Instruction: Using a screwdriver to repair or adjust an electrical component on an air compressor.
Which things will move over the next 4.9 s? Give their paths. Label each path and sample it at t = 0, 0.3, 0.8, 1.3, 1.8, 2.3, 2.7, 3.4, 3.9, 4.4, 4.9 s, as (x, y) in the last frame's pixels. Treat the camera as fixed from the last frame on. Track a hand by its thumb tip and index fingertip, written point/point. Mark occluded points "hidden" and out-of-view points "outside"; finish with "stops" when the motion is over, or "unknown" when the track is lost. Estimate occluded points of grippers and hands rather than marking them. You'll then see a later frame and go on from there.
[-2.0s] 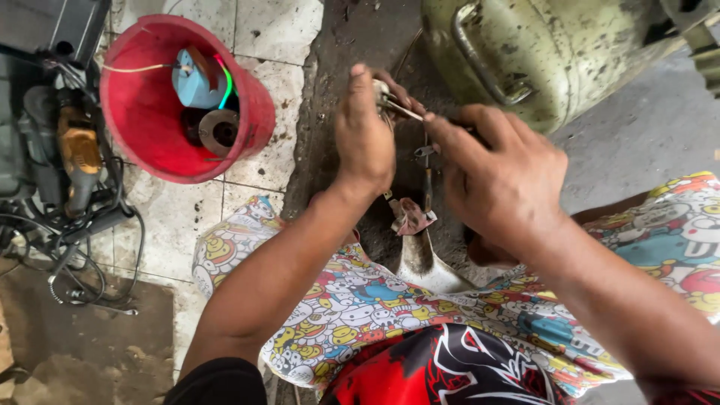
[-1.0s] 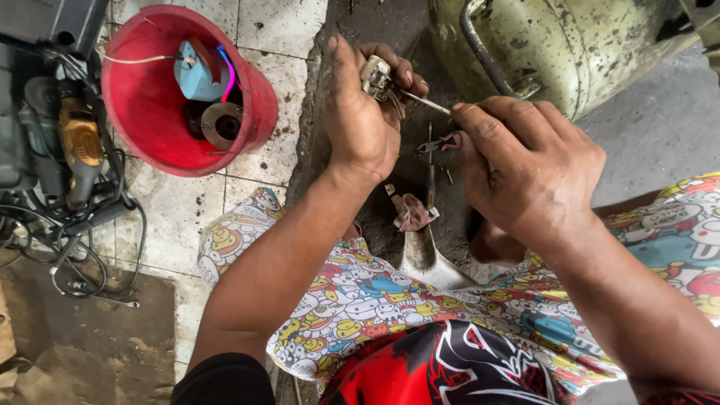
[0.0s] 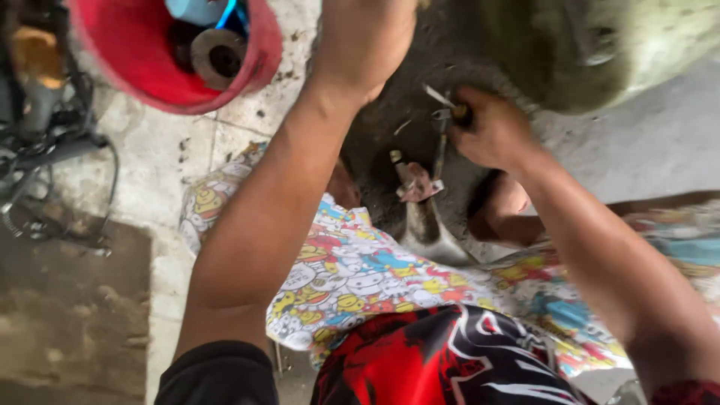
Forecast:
black and yellow screwdriver: (456, 109) (398, 148) (393, 159) (504, 100) (505, 67) (504, 58) (496, 60) (505, 52) (496, 56) (473, 47) (597, 1)
off-white electrical plug with cord: outside outside outside (374, 26) (412, 28) (418, 24) (420, 26) (424, 22) (426, 26) outside outside
small off-white plug cover: (396, 156) (396, 156) (416, 131) (461, 72) (444, 33) (441, 24) (438, 27) (442, 24) (435, 26) outside outside
left hand: outside/(422, 9) outside (352, 25)/outside (374, 56)/outside (403, 64)/outside (419, 62)/outside (421, 62)/outside (427, 54)/outside (428, 53)/outside (421, 25)/outside outside
right hand: (447, 127)/(449, 101) (403, 160)/(400, 142) (391, 164)/(388, 146) (452, 103)/(465, 48) (438, 67)/(457, 13) (439, 60)/(460, 7) (439, 58)/(459, 7) (443, 54)/(465, 6) (435, 55)/(461, 6) (464, 82)/outside (604, 40)/outside

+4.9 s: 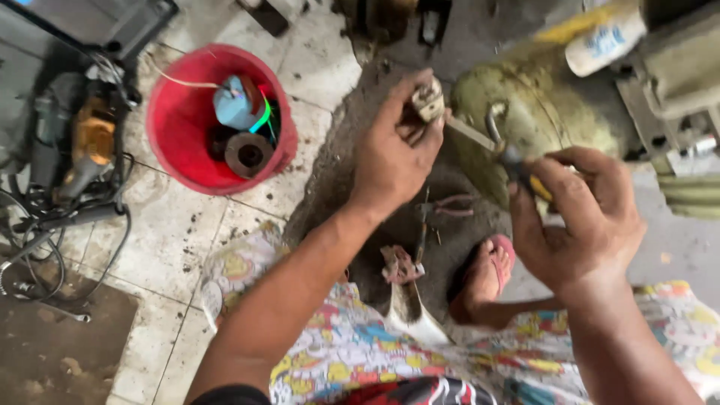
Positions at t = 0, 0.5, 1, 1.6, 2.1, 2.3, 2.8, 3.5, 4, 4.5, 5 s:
black and yellow screwdriver: (513, 164) (527, 163) (522, 164) (517, 162) (533, 160) (529, 158) (525, 162) (514, 157) (501, 165) (485, 159) (484, 151)
off-white electrical plug with cord: (428, 100) (456, 108) (456, 109) (455, 109) (454, 123) (448, 120) (445, 127) (435, 126) (430, 119) (423, 107) (420, 98)
small off-white plug cover: (435, 96) (464, 104) (464, 107) (462, 107) hidden hidden hidden hidden hidden hidden hidden
left hand: (441, 126)/(429, 80) (470, 126)/(462, 88) (465, 128)/(462, 89) (462, 127)/(460, 91) (462, 136)/(459, 102) (457, 136)/(451, 101) (451, 140)/(448, 107) (443, 143)/(436, 114) (439, 135)/(435, 107) (428, 124)/(418, 96) (422, 125)/(414, 89)
right hand: (521, 184)/(533, 167) (541, 180)/(545, 164) (536, 180)/(537, 165) (529, 187)/(533, 163) (542, 176)/(605, 126) (549, 171)/(574, 131) (550, 181)/(580, 136) (534, 173)/(555, 130) (532, 185)/(553, 144) (506, 182)/(517, 147) (505, 174)/(507, 141)

